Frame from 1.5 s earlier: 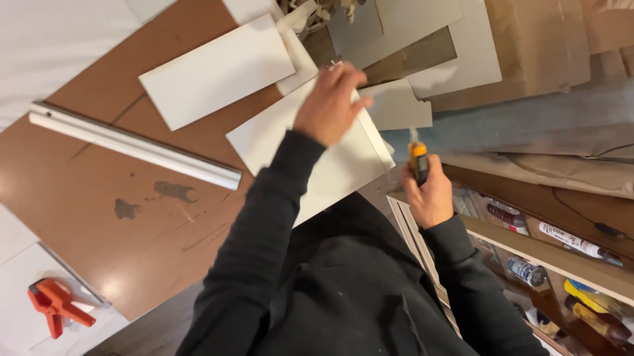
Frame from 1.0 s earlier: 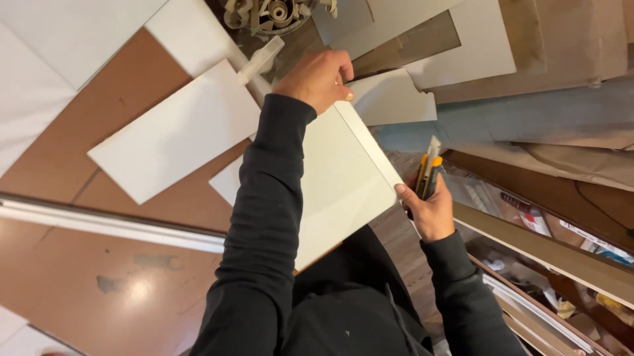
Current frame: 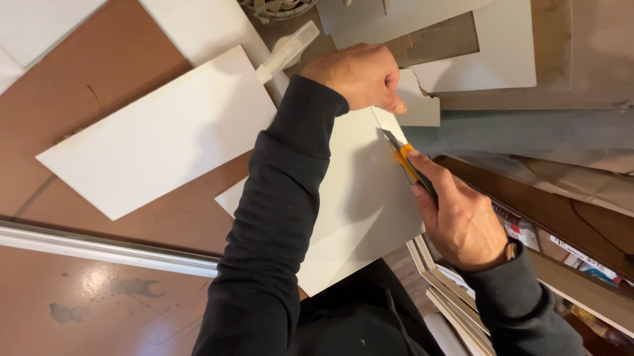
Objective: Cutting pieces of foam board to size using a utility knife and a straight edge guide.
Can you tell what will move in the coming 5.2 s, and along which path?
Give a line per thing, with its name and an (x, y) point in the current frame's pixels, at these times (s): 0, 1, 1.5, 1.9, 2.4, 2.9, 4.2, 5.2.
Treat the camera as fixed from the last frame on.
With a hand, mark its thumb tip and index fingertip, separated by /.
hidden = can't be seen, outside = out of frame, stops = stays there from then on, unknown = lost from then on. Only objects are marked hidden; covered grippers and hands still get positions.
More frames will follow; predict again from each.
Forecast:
orange and black utility knife: (416, 170) (421, 208) (436, 191) (449, 214) (513, 332) (458, 317) (329, 169) outside
square white foam board: (337, 203) (333, 201) (343, 194) (344, 191) (368, 190) (348, 204) (307, 232) (296, 266)
narrow white foam board strip: (391, 129) (392, 152) (412, 152) (407, 149) (433, 141) (400, 143) (276, 295) (279, 322)
left hand: (400, 113)/(377, 97) (404, 102)/(389, 95) (439, 125)/(406, 116) (420, 90)/(422, 77) (458, 92)/(453, 69) (427, 166)/(377, 139) (244, 258)/(226, 265) (248, 282)/(239, 286)
right hand: (418, 191)/(419, 154) (426, 237)/(414, 192) (440, 215)/(435, 172) (463, 245)/(450, 198) (509, 344)/(515, 320) (435, 323)/(444, 320) (333, 183)/(349, 157) outside/(316, 345)

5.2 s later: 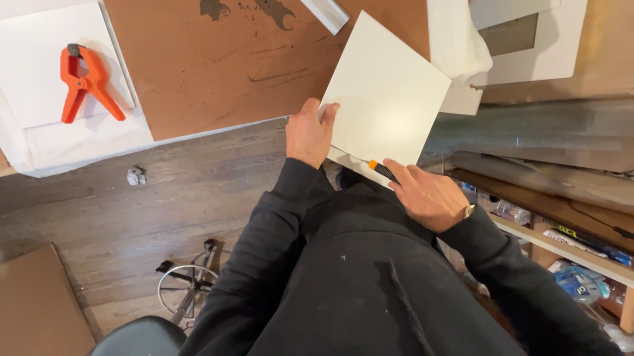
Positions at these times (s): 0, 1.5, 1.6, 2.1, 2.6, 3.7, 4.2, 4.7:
orange and black utility knife: (384, 172) (392, 181) (394, 180) (432, 169) (483, 208) (431, 31) stops
square white foam board: (384, 99) (397, 94) (401, 90) (461, 56) hidden (296, 55) (297, 25) (229, 58)
narrow white foam board strip: (343, 158) (353, 164) (356, 163) (390, 161) hidden (307, 187) (214, 121) (29, 10)
left hand: (337, 104)/(319, 116) (357, 102)/(333, 113) (363, 101)/(338, 112) (375, 82)/(354, 92) unknown
right hand: (391, 188)/(387, 161) (399, 197)/(406, 184) (401, 196)/(408, 184) (445, 192)/(453, 184) (473, 216)/(490, 216) (373, 71)/(359, 66) (366, 23)/(355, 22) (290, 47)/(294, 52)

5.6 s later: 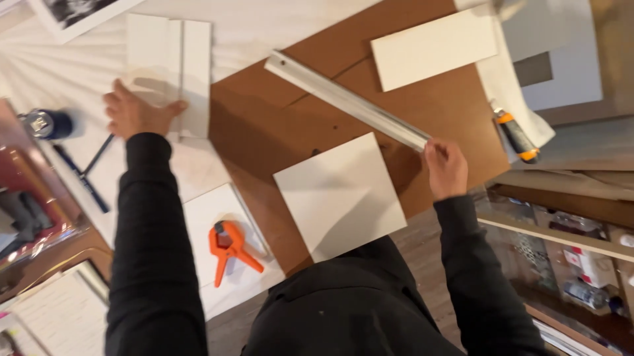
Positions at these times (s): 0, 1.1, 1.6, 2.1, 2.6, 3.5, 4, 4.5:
narrow white foam board strip: (174, 77) (173, 108) (259, 127) (320, 114) outside outside stops
long rectangular white foam board: (434, 48) (401, 76) (291, 108) (353, 95) outside outside stops
wide white foam board offcut: (163, 74) (205, 100) (282, 105) (353, 100) outside outside stops
metal straight edge: (355, 105) (351, 105) (351, 105) (351, 105) (351, 105) (341, 95) (339, 98) (355, 113)
left hand: (184, 108)/(114, 85) (192, 122)/(181, 110) (277, 141)/(272, 131) (297, 131)/(291, 120) (206, 125)/(181, 115) (210, 129)/(184, 120) stops
right hand: (429, 149)/(431, 146) (431, 135)/(426, 127) (335, 168)/(335, 157) (358, 152)/(357, 137) (367, 30)/(366, 27) (369, 123)/(378, 104) (395, 114)/(402, 109) (425, 70)/(430, 47)

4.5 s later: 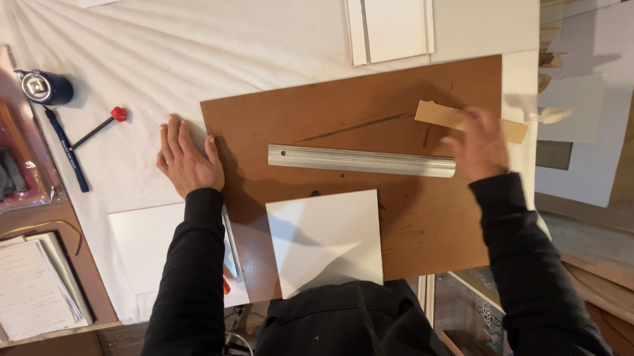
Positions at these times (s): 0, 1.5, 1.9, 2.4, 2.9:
square white foam board: (326, 243) (326, 243) (326, 243) (326, 243) (330, 219)
metal straight edge: (362, 161) (360, 166) (370, 91) stops
left hand: (209, 137)/(184, 122) (211, 137)/(185, 121) (210, 140)/(184, 123) (206, 139)/(182, 122) (286, 261)/(270, 243)
right hand: (442, 143)/(453, 124) (382, 179)/(383, 154) (390, 107)/(390, 85) (380, 223)/(390, 195) (385, 234)/(392, 216)

